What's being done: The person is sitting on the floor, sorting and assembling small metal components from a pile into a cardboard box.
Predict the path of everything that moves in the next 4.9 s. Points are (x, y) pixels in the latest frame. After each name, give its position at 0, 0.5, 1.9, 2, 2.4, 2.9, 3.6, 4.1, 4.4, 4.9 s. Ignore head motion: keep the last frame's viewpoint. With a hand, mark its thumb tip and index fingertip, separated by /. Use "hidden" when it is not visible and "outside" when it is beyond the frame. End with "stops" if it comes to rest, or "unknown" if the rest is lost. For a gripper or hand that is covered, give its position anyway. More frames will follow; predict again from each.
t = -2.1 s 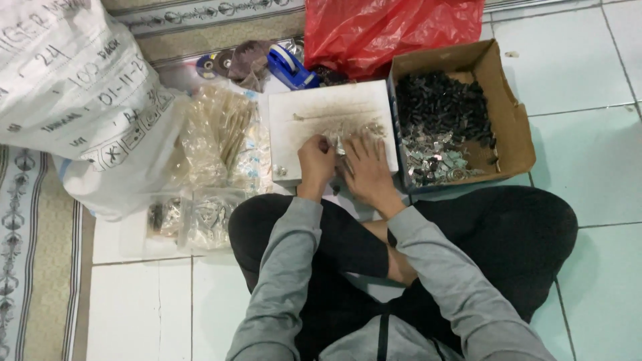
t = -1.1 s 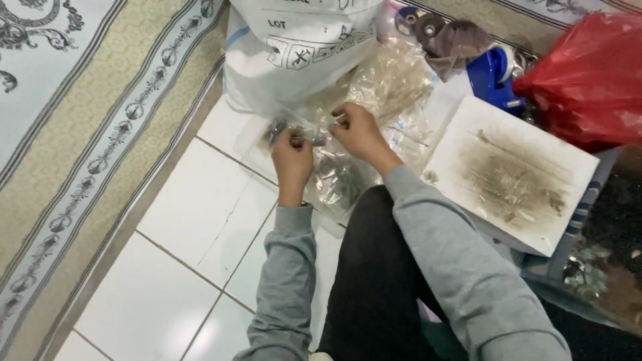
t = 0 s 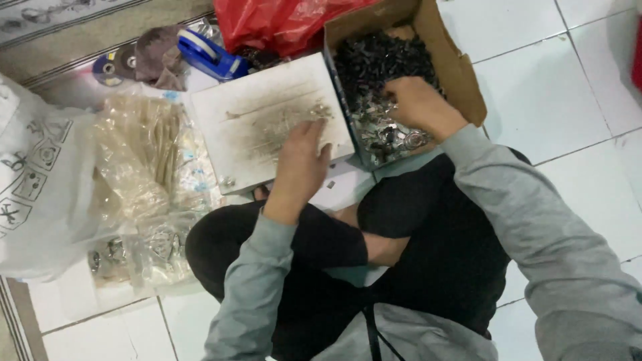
first bunch of silver metal clips: hidden hidden (384, 112) (384, 111) (385, 109) (387, 109) (384, 108) (385, 108) (383, 109) (271, 131)
left hand: (328, 146)/(325, 117) (390, 124)/(390, 113) (396, 107)/(393, 105) (395, 108)/(393, 105) (397, 105)/(394, 100) (395, 103)/(393, 100) (390, 103)/(391, 101) (391, 102)/(390, 99) (395, 101)/(393, 97) (282, 128)/(282, 120)
right hand: (391, 109)/(385, 99) (406, 114)/(406, 117) (399, 110)/(400, 110) (399, 114)/(399, 112) (396, 122)/(394, 112) (403, 117)/(400, 106) (406, 108)/(403, 100) (404, 93)/(401, 94) (397, 99)/(395, 96) (282, 124)/(280, 117)

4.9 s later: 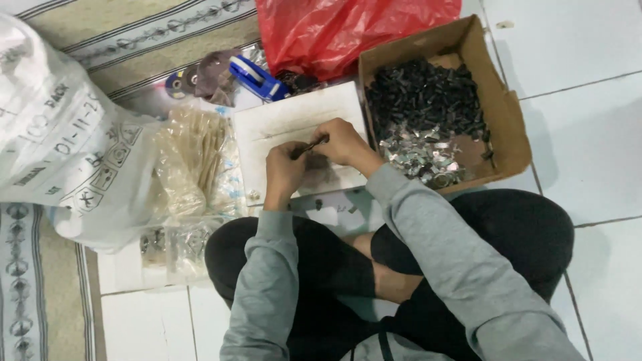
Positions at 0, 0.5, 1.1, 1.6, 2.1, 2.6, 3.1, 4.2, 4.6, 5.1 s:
first bunch of silver metal clips: (306, 149) (324, 154) (301, 155) stops
second bunch of silver metal clips: hidden hidden hidden hidden hidden hidden (425, 139) (309, 142) (314, 152) (301, 147)
left hand: (307, 154)/(309, 145) (328, 153)/(326, 139) (409, 144)/(408, 144) (405, 145)/(410, 146) (416, 151)/(415, 151) (412, 145)/(414, 143) (417, 145)/(416, 144) (307, 147)/(309, 143) (336, 145)/(335, 141) (396, 150)/(395, 156)
right hand: (311, 148)/(311, 141) (414, 130)/(412, 128) (455, 138)/(455, 148) (448, 134)/(450, 149) (442, 145)/(441, 150) (439, 148)/(445, 152) (440, 142)/(438, 140) (314, 144)/(311, 139) (426, 138)/(424, 133) (428, 147)/(427, 145)

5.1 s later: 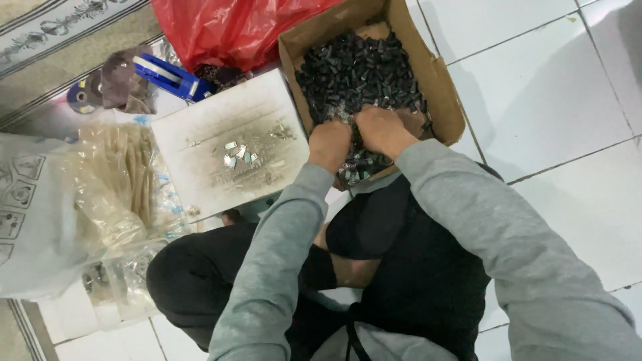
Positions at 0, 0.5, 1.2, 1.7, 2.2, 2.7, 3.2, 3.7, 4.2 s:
small silver metal clip: hidden hidden hidden hidden hidden (353, 117) (349, 111) (339, 115) (275, 136)
left hand: (338, 133)/(338, 140) (343, 139)/(342, 139) (346, 138)/(351, 132) (334, 121)/(335, 131) (333, 118)/(336, 128) (339, 115)/(343, 115) (340, 119)/(341, 110) (332, 120)/(335, 111) (265, 143)/(266, 133)
right hand: (367, 127)/(366, 124) (371, 134)/(370, 133) (380, 136)/(375, 127) (365, 135)/(368, 138) (361, 138)/(364, 147) (361, 118)/(360, 117) (354, 112)/(357, 118) (358, 109)/(360, 106) (281, 131)/(280, 131)

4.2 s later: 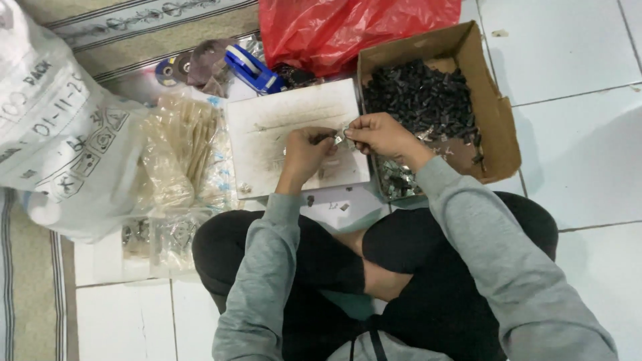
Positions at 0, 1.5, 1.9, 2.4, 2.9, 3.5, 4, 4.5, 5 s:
small silver metal clip: (339, 137) (308, 154) stops
third bunch of silver metal clips: hidden (427, 133) (422, 131) (411, 120) (307, 138) (298, 142) (298, 148) stops
left hand: (333, 140)/(335, 132) (422, 133)/(423, 128) (418, 126)/(418, 120) (403, 123)/(403, 117) (298, 142)/(299, 136) (306, 143)/(303, 138) (425, 161)/(428, 155) (419, 169)/(424, 161) (418, 175)/(420, 169)
right hand: (348, 133)/(347, 133) (434, 139)/(431, 133) (424, 151)/(426, 149) (418, 120)/(419, 119) (311, 140)/(314, 133) (451, 141)/(456, 132) (445, 172)/(451, 163) (446, 169)/(447, 162) (448, 171)/(448, 168)

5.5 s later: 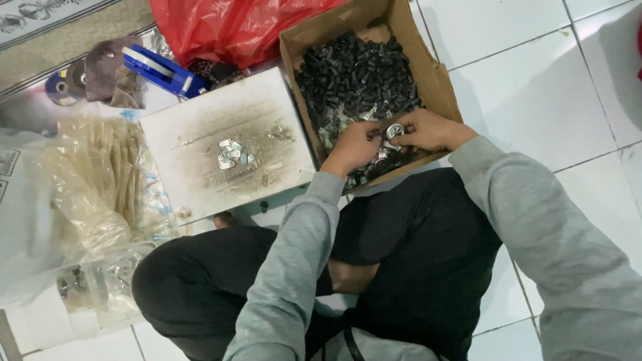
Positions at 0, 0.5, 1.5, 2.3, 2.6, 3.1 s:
left hand: (381, 137)/(381, 126) (397, 152)/(390, 133) (360, 116)/(362, 110) (362, 141)/(359, 141) (367, 141)/(366, 136) (363, 128)/(362, 122)
right hand: (393, 142)/(391, 138) (394, 156)/(395, 141) (393, 129)/(394, 119) (381, 130)/(378, 133) (388, 123)/(381, 121) (390, 131)/(381, 121)

